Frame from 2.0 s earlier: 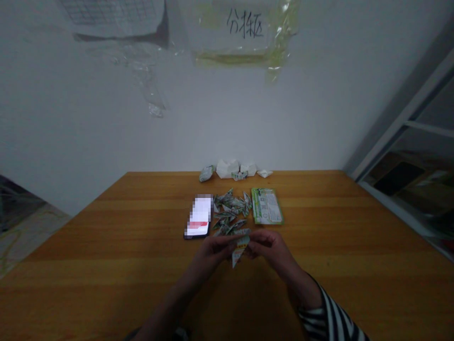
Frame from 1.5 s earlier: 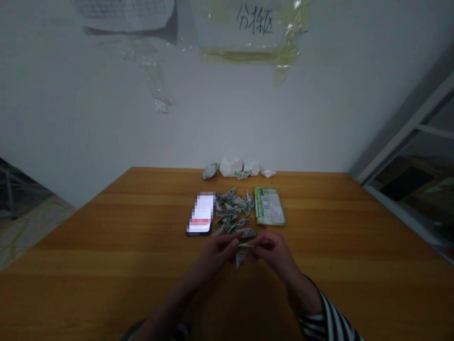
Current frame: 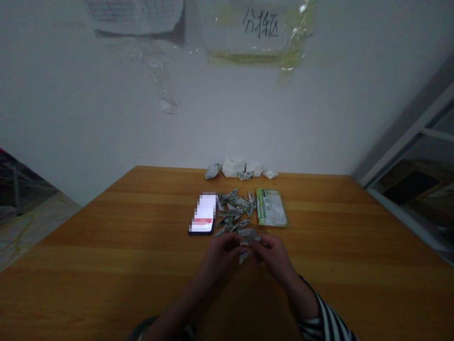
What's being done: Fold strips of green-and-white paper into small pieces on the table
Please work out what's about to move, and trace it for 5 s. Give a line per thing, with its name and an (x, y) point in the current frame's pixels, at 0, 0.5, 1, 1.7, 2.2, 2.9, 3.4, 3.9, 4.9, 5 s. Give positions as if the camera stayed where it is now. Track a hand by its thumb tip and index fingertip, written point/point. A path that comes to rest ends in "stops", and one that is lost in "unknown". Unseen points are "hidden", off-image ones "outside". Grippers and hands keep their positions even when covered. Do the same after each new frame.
green-and-white printed paper: (245, 246) (248, 244) (248, 241) (245, 236) (250, 249) (247, 250) (250, 247) (246, 249) (249, 242) (250, 242)
left hand: (245, 248)/(242, 249) (241, 244)/(244, 242) (247, 241)/(237, 244) (244, 237)/(248, 231) (252, 247)/(260, 238) (259, 261)/(261, 246) (253, 250)/(261, 240) (241, 240)/(244, 233) (247, 250)/(248, 232) (247, 249)/(249, 232)
right hand: (248, 242)/(249, 249) (250, 245)/(249, 242) (251, 241)/(257, 248) (246, 253)/(239, 247) (251, 239)/(253, 229) (251, 240)/(249, 230) (251, 241)/(243, 229) (251, 243)/(245, 238) (254, 251)/(247, 230) (254, 252)/(248, 231)

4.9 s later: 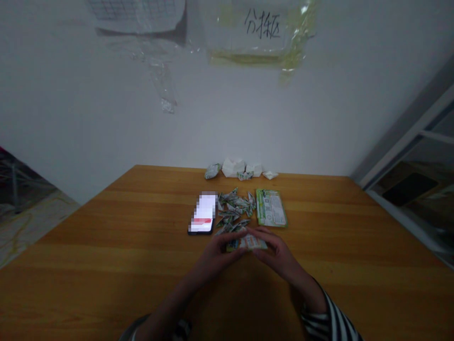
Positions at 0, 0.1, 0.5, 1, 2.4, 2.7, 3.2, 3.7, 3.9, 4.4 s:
left hand: (247, 251)/(247, 233) (247, 250)/(248, 233) (246, 252)/(247, 232) (245, 250)/(244, 230) (241, 236)/(238, 221) (240, 236)/(238, 221) (247, 240)/(242, 246) (246, 242)/(248, 242) (241, 237)/(243, 227) (243, 244)/(243, 236)
right hand: (254, 252)/(247, 230) (254, 253)/(247, 231) (254, 252)/(249, 233) (251, 252)/(248, 231) (259, 236)/(255, 227) (255, 238)/(255, 238) (254, 239)/(256, 233) (249, 245)/(251, 233) (255, 239)/(254, 228) (249, 247)/(249, 237)

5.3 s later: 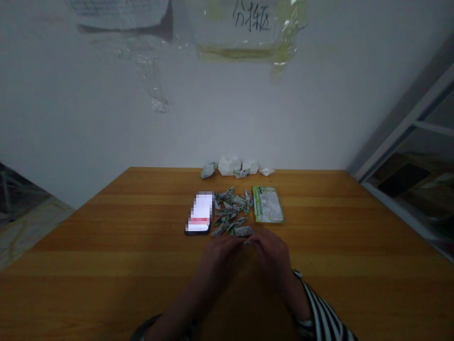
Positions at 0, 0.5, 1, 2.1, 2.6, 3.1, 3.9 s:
left hand: (240, 248)/(248, 242) (242, 248)/(250, 243) (246, 249)/(248, 253) (237, 247)/(243, 235) (242, 242)/(243, 225) (239, 237)/(241, 225) (241, 239)/(242, 245)
right hand: (252, 240)/(247, 243) (249, 241)/(247, 243) (251, 240)/(248, 248) (241, 250)/(238, 232) (256, 238)/(248, 238) (241, 251)/(244, 228) (244, 245)/(241, 246)

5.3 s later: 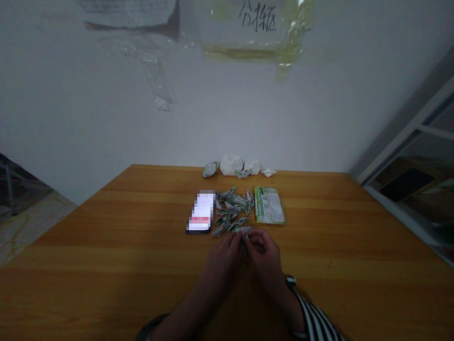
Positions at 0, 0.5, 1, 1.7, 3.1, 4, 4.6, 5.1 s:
green-and-white printed paper: (244, 241) (248, 252) (245, 255) (243, 235) (246, 243) stops
left hand: (238, 247)/(243, 235) (244, 248)/(249, 237) (244, 243)/(245, 245) (237, 239)/(240, 240) (242, 245)/(243, 244) (240, 235)/(241, 237) (240, 242)/(241, 252) (236, 240)/(237, 251)
right hand: (245, 239)/(249, 236) (248, 238)/(243, 231) (245, 246)/(244, 224) (249, 237)/(248, 242) (252, 241)/(252, 246) (250, 238)/(250, 228) (252, 238)/(250, 233) (252, 238)/(250, 233)

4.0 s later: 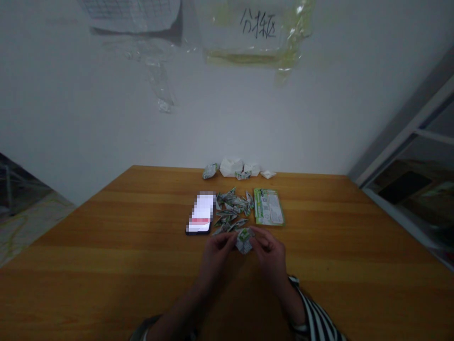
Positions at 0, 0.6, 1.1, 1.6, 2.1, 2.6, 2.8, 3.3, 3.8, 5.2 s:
green-and-white printed paper: (244, 242) (245, 244) (244, 243) (244, 244) (242, 253) (239, 254) (250, 241) (229, 239) (241, 240) (246, 240)
left hand: (239, 237)/(241, 238) (240, 243)/(241, 254) (236, 242)/(237, 253) (237, 242)/(239, 249) (242, 243)/(236, 253) (240, 238)/(237, 252) (239, 238)/(239, 231) (228, 229)/(228, 238) (237, 237)/(238, 231) (244, 240)/(238, 234)
right hand: (250, 239)/(250, 229) (252, 239)/(250, 234) (251, 239)/(249, 235) (249, 240)/(247, 237) (245, 244)/(243, 243) (238, 249)/(240, 245) (249, 240)/(248, 245) (241, 255)/(232, 239) (248, 243)/(246, 246) (252, 237)/(254, 235)

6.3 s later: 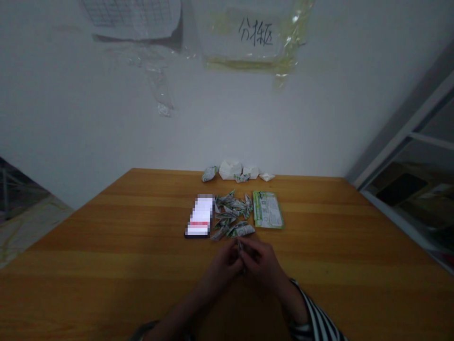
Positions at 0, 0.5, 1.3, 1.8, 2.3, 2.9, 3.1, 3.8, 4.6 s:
left hand: (246, 256)/(248, 247) (241, 244)/(242, 238) (240, 247)/(246, 246) (236, 242)/(235, 252) (240, 246)/(240, 245) (241, 257)/(239, 260) (237, 255)/(235, 261) (239, 253)/(239, 257) (241, 249)/(240, 264)
right hand: (243, 252)/(236, 238) (249, 248)/(243, 248) (243, 249)/(240, 248) (247, 243)/(246, 245) (253, 239)/(251, 242) (260, 240)/(258, 248) (256, 244)/(256, 242) (250, 248)/(248, 251) (249, 245)/(248, 232)

